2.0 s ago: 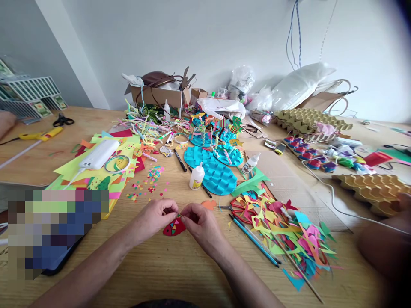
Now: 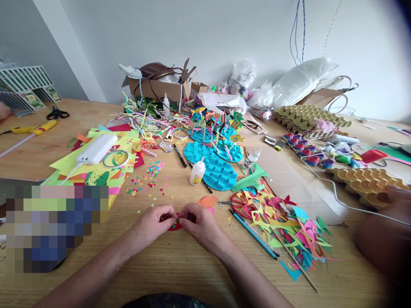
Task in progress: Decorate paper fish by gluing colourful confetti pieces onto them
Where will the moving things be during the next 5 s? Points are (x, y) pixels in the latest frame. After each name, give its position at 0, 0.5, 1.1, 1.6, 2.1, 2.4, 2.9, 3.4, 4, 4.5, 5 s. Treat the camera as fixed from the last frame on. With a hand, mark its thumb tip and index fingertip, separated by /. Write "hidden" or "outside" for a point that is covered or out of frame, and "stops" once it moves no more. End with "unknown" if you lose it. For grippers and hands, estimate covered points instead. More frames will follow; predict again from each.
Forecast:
left hand: (175, 219)/(174, 225) (173, 220)/(173, 226) (165, 227)/(170, 231) stops
right hand: (183, 222)/(179, 223) (184, 221)/(181, 225) (182, 221)/(181, 224) (181, 221)/(180, 224) (182, 221)/(180, 225) (180, 220)/(180, 223) (183, 218)/(184, 222) (183, 227)/(182, 233) (183, 226)/(183, 234) (182, 224)/(181, 232) (182, 226)/(180, 232)

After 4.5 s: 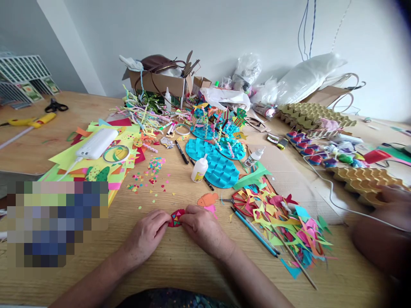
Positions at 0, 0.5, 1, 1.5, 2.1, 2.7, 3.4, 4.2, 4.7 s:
left hand: (166, 222)/(172, 226) (165, 222)/(172, 225) (166, 222)/(172, 225) (166, 222)/(172, 226) (165, 221)/(172, 225) (167, 222)/(172, 227) (127, 186)/(130, 188) (126, 180)/(127, 186) (130, 185)/(131, 188)
right hand: (183, 221)/(183, 229) (184, 223)/(181, 229) (184, 223)/(181, 230) (185, 222)/(182, 230) (183, 221)/(181, 229) (186, 216)/(179, 219) (194, 210)/(187, 212) (196, 209)/(190, 212) (197, 209)/(191, 211)

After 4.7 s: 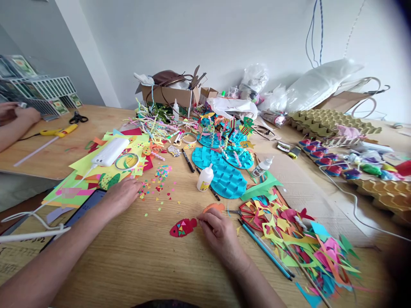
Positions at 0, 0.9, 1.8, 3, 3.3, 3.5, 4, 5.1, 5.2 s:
left hand: (137, 191)/(139, 194) (134, 187)/(134, 193) (138, 180)/(139, 186) (141, 180)/(139, 186) (145, 186)/(147, 189) (147, 188)/(151, 188) (147, 184)/(150, 187) stops

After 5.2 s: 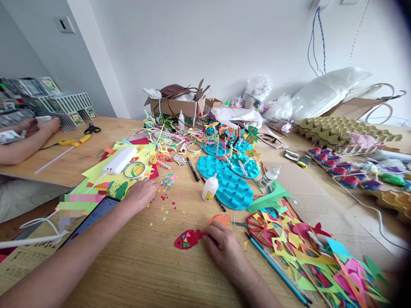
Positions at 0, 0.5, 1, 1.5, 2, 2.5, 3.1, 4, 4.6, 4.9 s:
small yellow confetti piece: hidden hidden hidden hidden (172, 204) (188, 218) (190, 219) (191, 226) (191, 228) hidden
left hand: (153, 191)/(155, 193) (150, 191)/(150, 194) (152, 191)/(152, 196) (153, 189)/(153, 194) (171, 202)/(169, 207) (184, 216)/(184, 221) (186, 219)/(188, 223) (185, 225)/(187, 230) (187, 229)/(187, 234) (188, 229)/(187, 235)
right hand: (206, 235)/(199, 237) (206, 235)/(200, 237) (206, 234)/(200, 238) (206, 235)/(201, 238) (200, 230)/(194, 233) (193, 222)/(190, 224) (196, 222)/(193, 226) (197, 227)/(194, 230) (197, 230)/(195, 233) (197, 232)/(193, 236)

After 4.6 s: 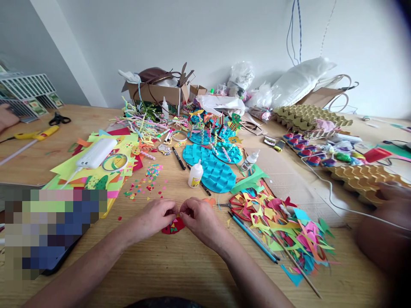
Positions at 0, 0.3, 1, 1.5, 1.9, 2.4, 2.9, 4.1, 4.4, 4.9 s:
left hand: (174, 215)/(175, 220) (175, 215)/(175, 221) (162, 226)/(166, 231) (163, 226)/(169, 231) (173, 223)/(176, 225) (175, 222)/(173, 229) (174, 222)/(174, 228) (164, 225)/(167, 231) stops
right hand: (184, 215)/(181, 218) (184, 216)/(180, 221) (181, 222)/(178, 226) (180, 222)/(178, 226) (181, 220)/(181, 224) (184, 220)/(183, 222) (184, 221)/(180, 225) (185, 222)/(184, 227) (181, 222)/(181, 226) (181, 224)/(182, 229)

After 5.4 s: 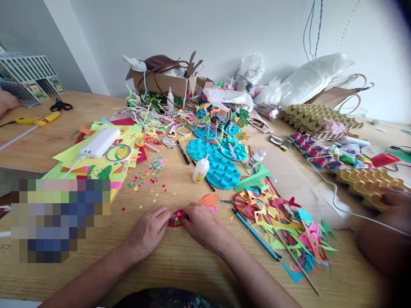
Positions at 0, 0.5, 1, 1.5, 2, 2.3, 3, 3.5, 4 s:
left hand: (164, 219)/(171, 224) (165, 219)/(172, 224) (166, 219)/(173, 223) (165, 220)/(171, 223) (165, 219)/(171, 223) (165, 219)/(171, 224) (161, 212)/(168, 214) (132, 187)/(135, 189) (149, 191)/(152, 193)
right hand: (185, 218)/(185, 222) (185, 218)/(185, 219) (189, 216)/(187, 221) (185, 216)/(183, 221) (185, 219)/(184, 224) (186, 217)/(184, 223) (192, 216)/(188, 218) (198, 211)/(194, 215) (198, 212)/(194, 215)

